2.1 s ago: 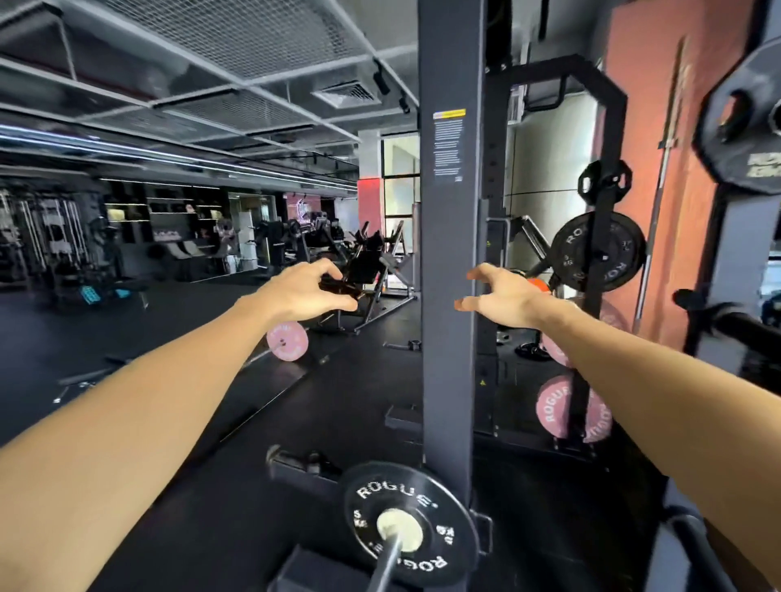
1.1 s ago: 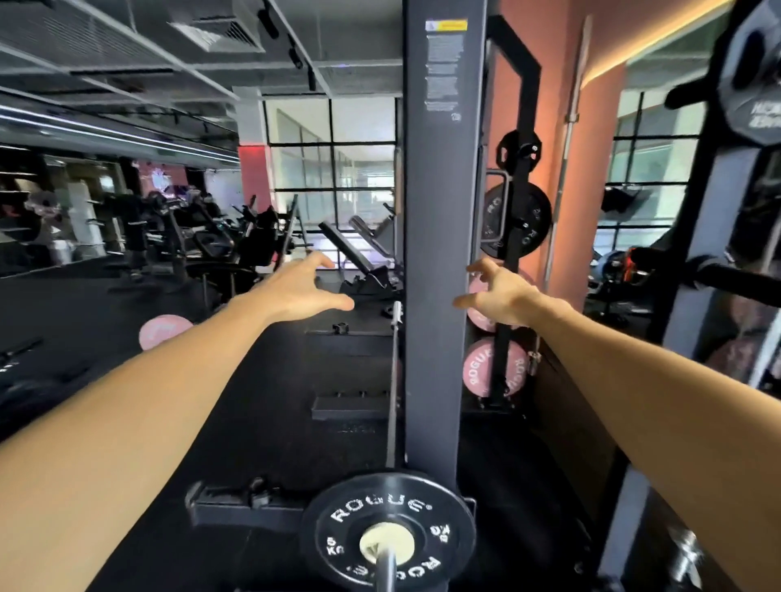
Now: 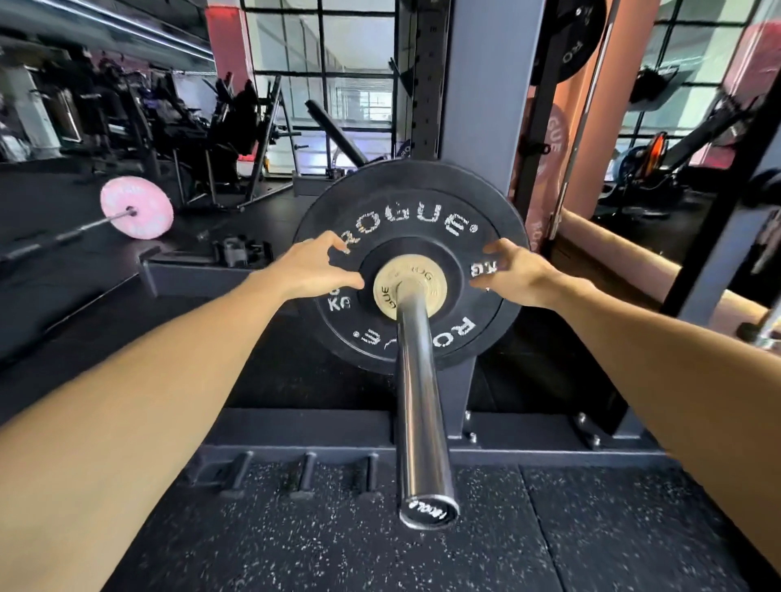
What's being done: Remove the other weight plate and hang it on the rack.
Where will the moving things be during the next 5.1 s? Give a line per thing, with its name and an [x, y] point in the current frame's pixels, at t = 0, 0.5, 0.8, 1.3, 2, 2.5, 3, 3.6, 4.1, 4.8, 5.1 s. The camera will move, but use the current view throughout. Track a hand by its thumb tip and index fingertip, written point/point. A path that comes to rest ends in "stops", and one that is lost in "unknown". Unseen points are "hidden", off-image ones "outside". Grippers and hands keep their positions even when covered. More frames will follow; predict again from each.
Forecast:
small cream Rogue weight plate: [410, 287] [410, 287] [410, 290] [414, 332] [424, 453] [437, 484] [449, 197] outside hidden hidden hidden
left hand: [365, 282]/[348, 248] [369, 285]/[368, 268] [381, 288]/[376, 280] [374, 343]/[378, 327] [363, 465]/[373, 435] [357, 484]/[376, 444] [381, 195]/[401, 153] outside unknown
right hand: [463, 282]/[478, 254] [447, 291]/[453, 277] [442, 291]/[451, 286] [445, 330]/[445, 330] [474, 455]/[475, 451] [502, 483]/[501, 483] [510, 187]/[505, 185] outside unknown

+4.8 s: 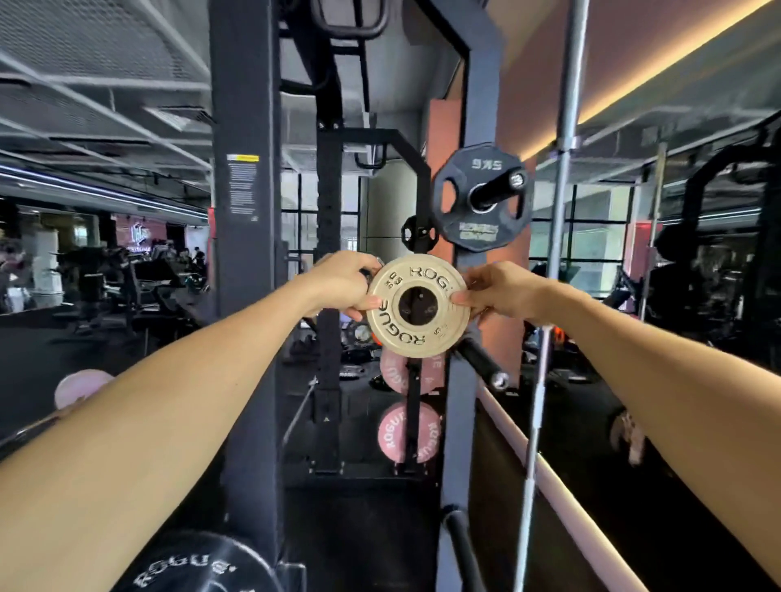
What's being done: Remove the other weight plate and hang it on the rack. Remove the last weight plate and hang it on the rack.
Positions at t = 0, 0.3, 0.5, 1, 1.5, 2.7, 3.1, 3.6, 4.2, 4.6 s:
small cream Rogue weight plate: [417, 305] [508, 279] [522, 242] [519, 179] [493, 192] [483, 197] [483, 197] [483, 197] [483, 197] hidden
left hand: [378, 304]/[386, 280] [468, 274]/[473, 250] [483, 233]/[490, 210] [483, 172]/[496, 147] [468, 189]/[463, 165] [458, 281]/[446, 269] [385, 303]/[369, 286] [102, 338]/[102, 310] outside [54, 392]/[66, 365]
right hand: [454, 300]/[453, 299] [546, 270]/[542, 269] [563, 233]/[558, 236] [551, 175]/[549, 179] [517, 192]/[528, 198] [502, 292]/[510, 277] [449, 321]/[454, 303] [217, 342]/[245, 316] [92, 376]/[142, 347] [163, 395]/[198, 372]

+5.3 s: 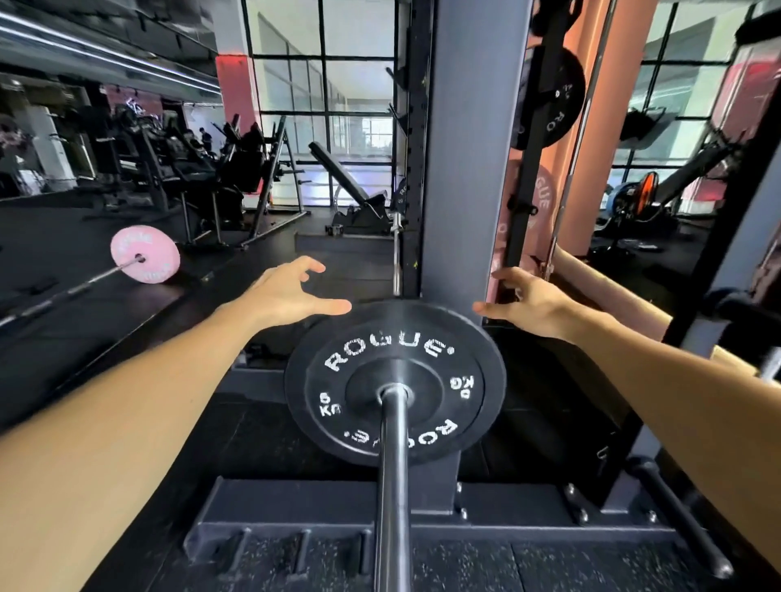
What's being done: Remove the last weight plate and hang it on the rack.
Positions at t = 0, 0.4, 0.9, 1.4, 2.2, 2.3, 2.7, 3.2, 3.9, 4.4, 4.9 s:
black Rogue 5 kg bumper plate: [395, 385] [397, 382] [396, 383] [396, 409] outside outside outside outside hidden hidden hidden
left hand: [352, 308]/[326, 273] [350, 377]/[311, 319] [346, 362]/[317, 338] [336, 392]/[307, 362] outside/[230, 520] outside/[216, 548] outside [114, 525]/[78, 449] unknown
right hand: [473, 312]/[491, 281] [452, 388]/[496, 336] [443, 367]/[480, 337] [444, 398]/[484, 358] outside/[552, 532] outside/[564, 563] outside [579, 564]/[608, 431] unknown

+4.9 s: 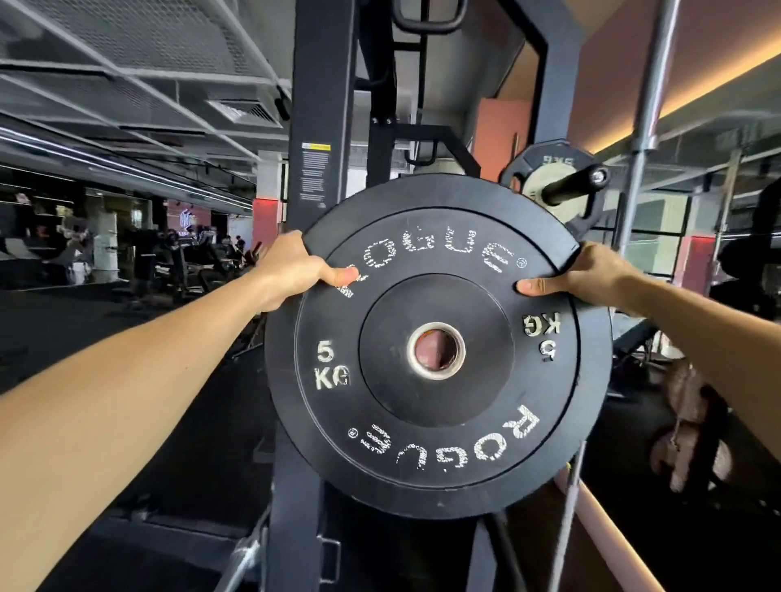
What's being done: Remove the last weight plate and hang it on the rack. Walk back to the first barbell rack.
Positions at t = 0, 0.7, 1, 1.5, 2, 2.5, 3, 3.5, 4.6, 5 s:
black Rogue 5 kg bumper plate: [436, 348] [601, 368] [580, 371] [550, 352] [531, 339] [531, 338] [540, 338] [557, 338] hidden hidden
left hand: [363, 278]/[333, 254] [524, 312]/[488, 290] [512, 325]/[482, 305] [499, 314]/[474, 295] [486, 310]/[462, 294] [485, 308]/[461, 293] [483, 328]/[464, 301] [449, 311]/[430, 296] outside unknown
right hand: [515, 291]/[527, 271] [667, 321]/[654, 301] [636, 337]/[631, 318] [598, 331]/[604, 314] [571, 317]/[583, 301] [569, 315]/[589, 300] [584, 325]/[602, 303] [550, 314]/[552, 298] outside outside

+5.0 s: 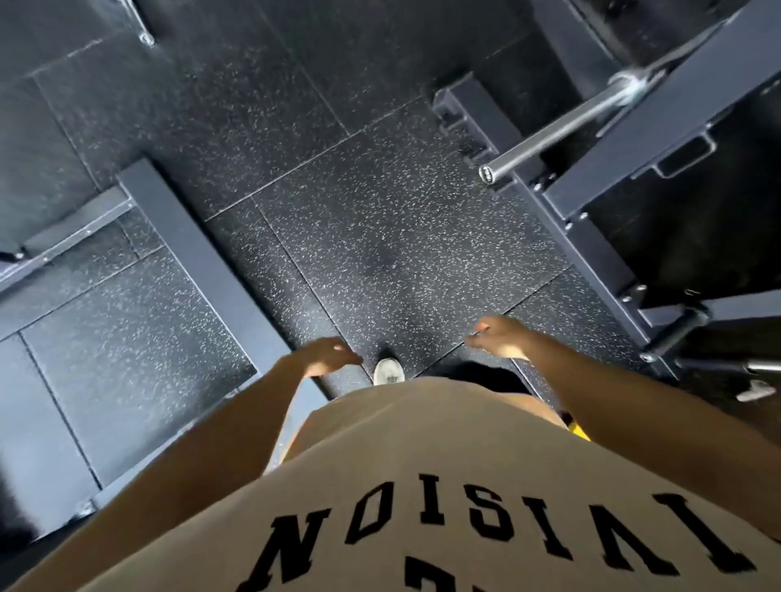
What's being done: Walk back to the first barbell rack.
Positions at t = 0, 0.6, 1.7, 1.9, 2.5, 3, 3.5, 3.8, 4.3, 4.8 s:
left hand: [365, 358]/[352, 354] [324, 193]/[313, 207] outside outside outside outside outside outside outside outside
right hand: [463, 342]/[478, 332] [398, 172]/[407, 175] outside outside outside outside outside outside outside outside

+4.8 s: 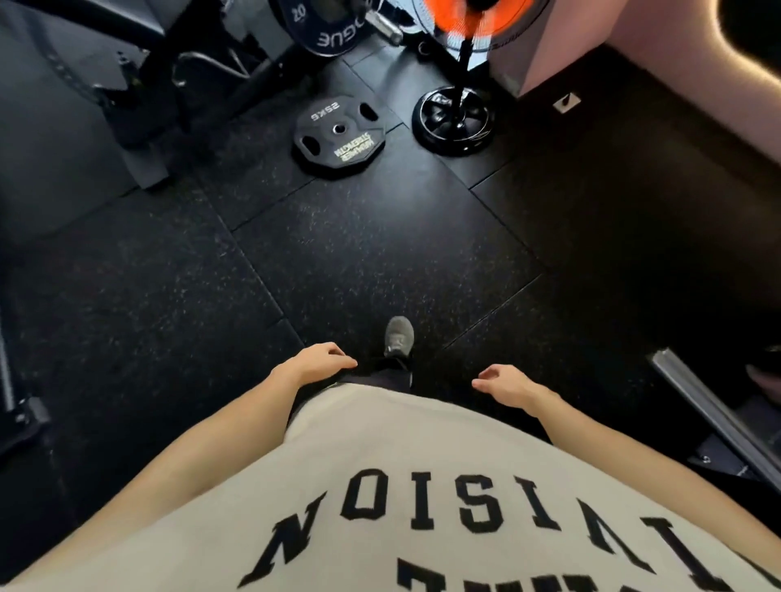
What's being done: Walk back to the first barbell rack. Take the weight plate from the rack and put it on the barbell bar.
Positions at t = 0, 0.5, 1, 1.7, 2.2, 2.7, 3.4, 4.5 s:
left hand: [358, 363]/[347, 364] [425, 177]/[416, 182] [527, 51]/[516, 57] outside [755, 0]/[754, 6] outside outside unknown
right hand: [472, 382]/[479, 380] [520, 214]/[526, 221] [613, 86]/[614, 99] [709, 25]/[704, 43] [753, 59]/[740, 83] [763, 65]/[739, 92] outside unknown

